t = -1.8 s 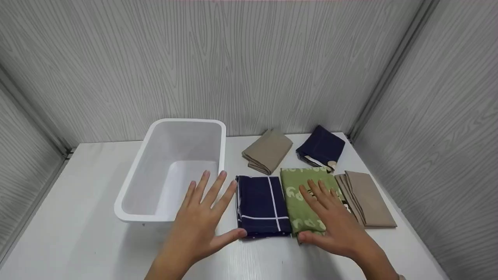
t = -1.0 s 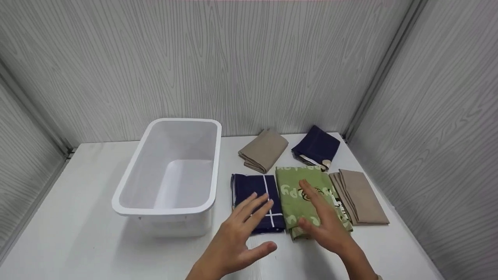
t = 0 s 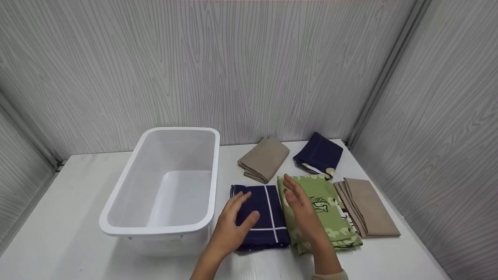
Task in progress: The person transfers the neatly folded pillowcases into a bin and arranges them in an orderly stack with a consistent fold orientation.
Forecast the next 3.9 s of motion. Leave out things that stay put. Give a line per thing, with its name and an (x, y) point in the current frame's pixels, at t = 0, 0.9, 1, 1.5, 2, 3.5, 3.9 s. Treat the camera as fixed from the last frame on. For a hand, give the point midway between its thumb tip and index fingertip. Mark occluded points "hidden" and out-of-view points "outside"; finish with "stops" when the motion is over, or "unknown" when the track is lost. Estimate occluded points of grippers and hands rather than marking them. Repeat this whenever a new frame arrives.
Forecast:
navy pillowcase with white stripes: (261, 216) (261, 216) (261, 216) (259, 217) (257, 218) (274, 210) (278, 201)
left hand: (251, 198) (239, 198) (238, 198) (237, 200) (239, 202) (253, 203) (253, 192)
right hand: (283, 181) (277, 188) (277, 189) (278, 190) (276, 189) (283, 192) (291, 184)

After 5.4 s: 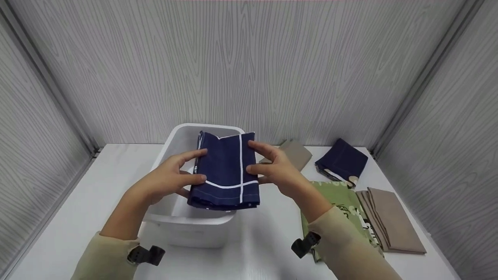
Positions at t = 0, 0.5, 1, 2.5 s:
navy pillowcase with white stripes: (225, 171) (212, 169) (206, 168) (201, 190)
left hand: (203, 162) (195, 156) (187, 156) (179, 153)
right hand: (245, 153) (234, 151) (227, 153) (226, 149)

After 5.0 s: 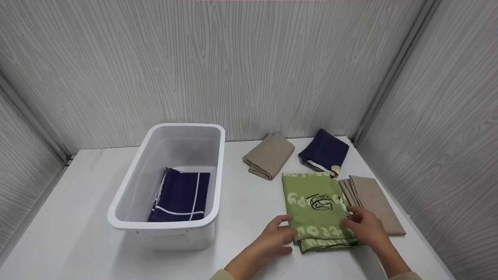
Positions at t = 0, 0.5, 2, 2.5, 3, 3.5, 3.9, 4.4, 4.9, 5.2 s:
green printed pillowcase: (321, 210) (325, 212) (312, 213) (306, 214) (306, 216) (308, 215) (309, 214) (310, 212) (311, 209) (305, 217)
left hand: (292, 221) (300, 221) (276, 211) (270, 205) (277, 197) (276, 204) (277, 203) (277, 199) (278, 194) (281, 200)
right hand: (341, 210) (350, 217) (331, 204) (318, 204) (320, 204) (321, 205) (322, 205) (323, 203) (323, 201) (318, 206)

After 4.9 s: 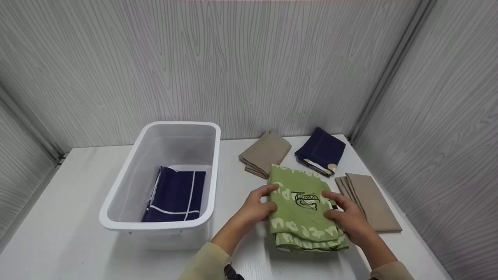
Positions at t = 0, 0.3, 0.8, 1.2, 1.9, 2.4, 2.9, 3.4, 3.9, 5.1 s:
green printed pillowcase: (307, 208) (300, 216) (302, 215) (310, 210) (298, 214) (292, 223) (291, 226) (286, 221) (286, 226) (279, 226)
left hand: (274, 193) (277, 199) (282, 200) (298, 192) (272, 200) (263, 207) (272, 204) (285, 256) (288, 251) (275, 224)
right hand: (319, 199) (314, 205) (316, 200) (315, 197) (316, 194) (311, 203) (284, 209) (293, 210) (289, 217) (280, 224)

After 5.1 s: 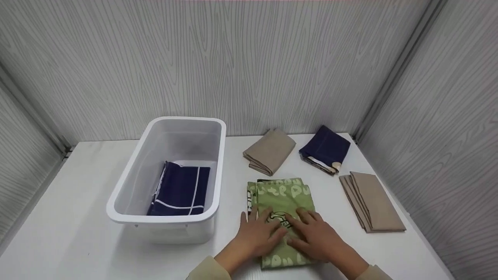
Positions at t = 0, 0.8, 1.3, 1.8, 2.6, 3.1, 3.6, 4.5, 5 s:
green printed pillowcase: (282, 222) (287, 223) (286, 224) (285, 223) (287, 221) (293, 212) (297, 207) (291, 192) (272, 186)
left hand: (279, 221) (251, 192) (258, 196) (259, 207) (260, 205) (264, 196) (266, 189) (259, 173) (238, 167)
right hand: (284, 221) (314, 199) (307, 204) (306, 209) (308, 206) (315, 198) (319, 189) (317, 173) (298, 164)

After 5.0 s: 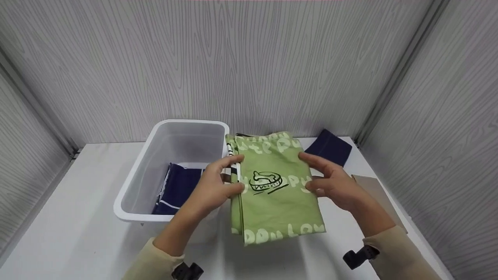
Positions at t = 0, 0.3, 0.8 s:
green printed pillowcase: (273, 187) (262, 185) hidden
left hand: (241, 169) (228, 166) unknown
right hand: (299, 167) (288, 163) unknown

